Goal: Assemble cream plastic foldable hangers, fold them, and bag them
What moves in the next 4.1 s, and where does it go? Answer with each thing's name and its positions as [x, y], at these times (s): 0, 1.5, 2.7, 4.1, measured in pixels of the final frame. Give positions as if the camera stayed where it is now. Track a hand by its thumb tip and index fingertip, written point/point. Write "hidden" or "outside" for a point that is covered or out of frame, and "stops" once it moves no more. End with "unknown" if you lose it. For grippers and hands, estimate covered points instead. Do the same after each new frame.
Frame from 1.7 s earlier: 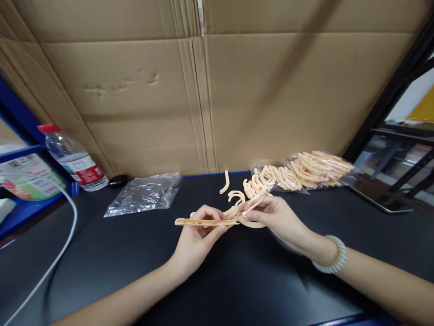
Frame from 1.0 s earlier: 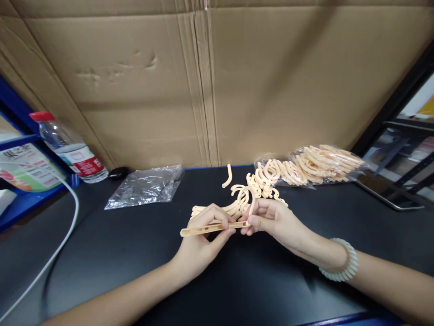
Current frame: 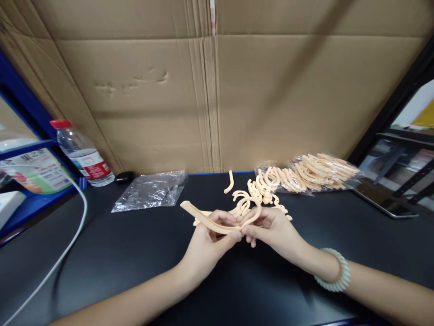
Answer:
cream foldable hanger body: [212, 225] [208, 222] [229, 230] [240, 230]
cream hanger hook: [256, 213] [224, 207] hidden hidden
cream curved hanger arm: hidden [254, 189] [254, 214] hidden
left hand: [244, 231]/[236, 224] [243, 230]/[235, 225] [240, 233]/[234, 229] [217, 234]/[215, 235]
right hand: [241, 229]/[242, 227] [251, 214]/[252, 204] [241, 235]/[248, 227] [287, 226]/[285, 225]

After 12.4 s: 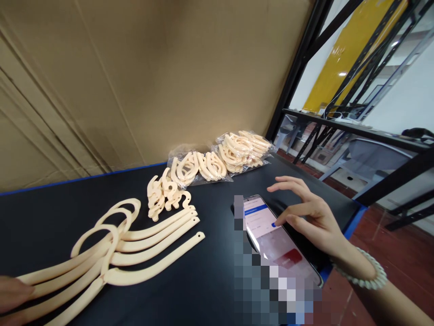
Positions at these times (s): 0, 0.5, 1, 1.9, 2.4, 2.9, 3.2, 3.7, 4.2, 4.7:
smartphone: [277, 243] [277, 243] [277, 254] [296, 194] [290, 184] [285, 174] [293, 180] stops
right hand: [285, 214]/[277, 230] [286, 201]/[275, 202] [288, 301]/[306, 228] [299, 211]/[317, 183] unknown

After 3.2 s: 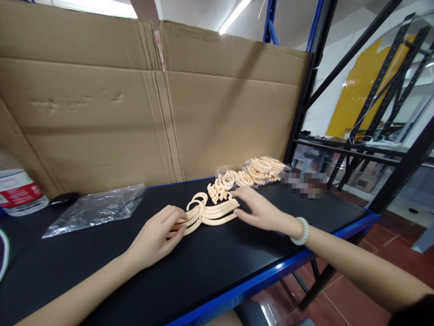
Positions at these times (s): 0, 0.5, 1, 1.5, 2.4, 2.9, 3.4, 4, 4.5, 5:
cream foldable hanger body: [201, 222] [201, 222] [201, 222] [201, 222] [201, 219] [195, 208] [186, 203] [185, 202] [189, 205] [183, 198]
cream notched hanger end piece: hidden hidden hidden hidden [219, 193] [221, 183] [220, 177] [220, 184] [219, 182] [222, 179]
left hand: [183, 224]/[187, 223] [188, 236]/[197, 211] [186, 229]/[191, 214] [186, 229]/[191, 225] [186, 227]/[187, 232] [183, 219]/[182, 222] [181, 215]/[184, 211] [179, 214]/[181, 212] [180, 215]/[182, 215] [181, 213]/[183, 208]
right hand: [236, 211]/[229, 197] [210, 229]/[205, 205] [220, 198]/[216, 192] [231, 193]/[228, 198] [229, 197]/[226, 201] [233, 181]/[230, 186] [234, 181]/[233, 182] [229, 196]/[232, 197] [226, 198]/[233, 199] [226, 193]/[232, 193]

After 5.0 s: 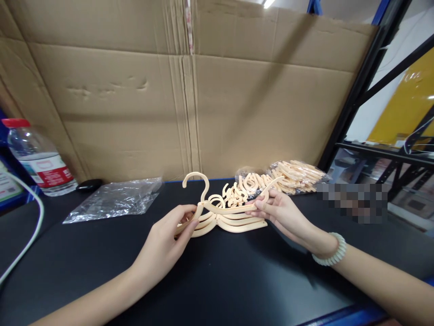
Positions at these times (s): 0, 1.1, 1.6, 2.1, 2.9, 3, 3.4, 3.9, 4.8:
cream foldable hanger body: [203, 205] [212, 250] [201, 250] stops
cream notched hanger end piece: [267, 190] [289, 244] [287, 255] stops
cream foldable hanger body: [217, 223] [217, 223] [220, 227] [218, 213] [215, 207] [216, 206] [212, 205] stops
cream notched hanger end piece: hidden hidden hidden [244, 194] [248, 180] [255, 173] [262, 178] [265, 191] [264, 189]
left hand: [197, 220]/[200, 213] [192, 242]/[195, 247] [196, 231]/[198, 233] [197, 218]/[198, 220] [191, 211]/[193, 212] [191, 210]/[193, 212] [191, 206]/[196, 203] [190, 211]/[196, 210] [192, 216]/[199, 215]
right hand: [254, 202]/[259, 201] [285, 230]/[283, 230] [248, 204]/[240, 203] [246, 200]/[241, 199] [252, 184]/[248, 182] [260, 177]/[254, 173] [268, 174]/[264, 176] [255, 198]/[258, 195] [254, 203]/[260, 202]

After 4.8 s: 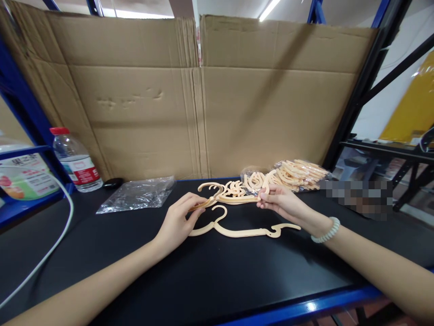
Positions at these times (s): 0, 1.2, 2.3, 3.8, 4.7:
cream foldable hanger body: [218, 197] [211, 189] [218, 228] [220, 224] [220, 224]
cream notched hanger end piece: [267, 184] [266, 182] [284, 226] [285, 220] [285, 220]
cream foldable hanger body: [225, 199] [225, 199] [225, 199] [215, 201] [218, 188]
cream notched hanger end piece: hidden hidden hidden [240, 183] [267, 171]
left hand: [203, 207]/[209, 206] [202, 203]/[208, 194] [189, 242]/[191, 239] [195, 209]/[197, 209] [197, 200]/[203, 199]
right hand: [258, 196]/[264, 196] [259, 191]/[259, 190] [287, 231]/[287, 227] [235, 182]/[234, 185] [265, 185]/[269, 180]

